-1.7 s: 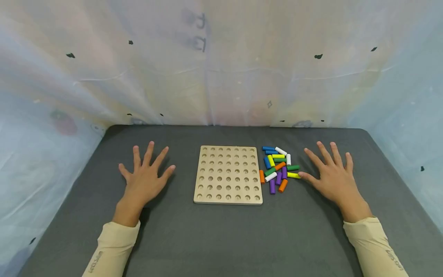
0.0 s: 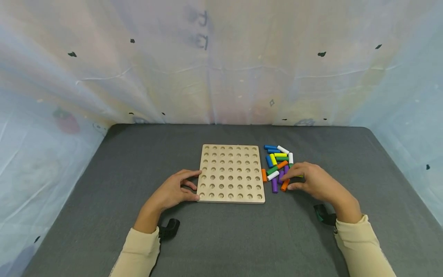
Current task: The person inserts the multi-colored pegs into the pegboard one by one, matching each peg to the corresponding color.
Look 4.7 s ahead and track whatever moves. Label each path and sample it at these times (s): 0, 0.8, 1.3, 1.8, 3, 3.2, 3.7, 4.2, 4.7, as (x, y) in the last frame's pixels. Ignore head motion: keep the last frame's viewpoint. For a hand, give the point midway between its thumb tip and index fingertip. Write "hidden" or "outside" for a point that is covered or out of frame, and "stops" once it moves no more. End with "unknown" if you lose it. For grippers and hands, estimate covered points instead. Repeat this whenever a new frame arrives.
orange peg: (285, 185) (286, 185) (286, 186) (286, 187) (281, 180) (280, 177) (273, 170) (259, 158) (243, 152)
right hand: (283, 186) (283, 189) (282, 190) (282, 191) (278, 184) (277, 182) (270, 174) (255, 163) (239, 156)

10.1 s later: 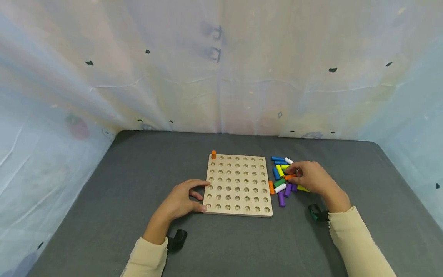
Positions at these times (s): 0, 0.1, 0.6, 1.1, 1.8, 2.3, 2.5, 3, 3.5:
orange peg: (290, 177) (290, 177) (290, 176) (290, 172) (287, 168) (282, 164) (276, 162) (259, 155) (242, 152)
right hand: (286, 178) (285, 179) (285, 180) (286, 174) (284, 171) (278, 168) (272, 165) (254, 158) (237, 155)

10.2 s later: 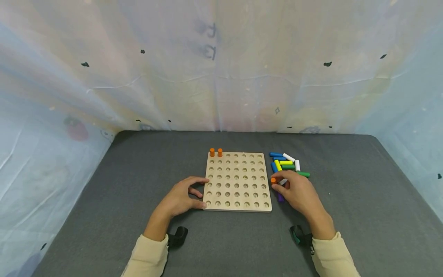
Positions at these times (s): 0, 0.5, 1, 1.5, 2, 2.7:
orange peg: (273, 181) (269, 179) (250, 161) (240, 154) (231, 150) (230, 151)
right hand: (270, 183) (265, 183) (245, 165) (234, 157) (226, 152) (225, 153)

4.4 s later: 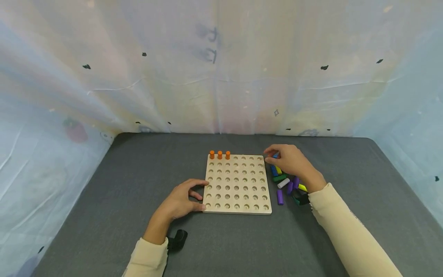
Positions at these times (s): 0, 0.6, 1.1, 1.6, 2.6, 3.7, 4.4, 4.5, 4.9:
white peg: hidden (297, 169) (298, 169) (300, 168) (300, 163) (267, 157) (236, 156) (232, 156) (219, 158)
right hand: (263, 157) (289, 159) (297, 168) (297, 172) (298, 167) (264, 159) (231, 158) (227, 158) (215, 159)

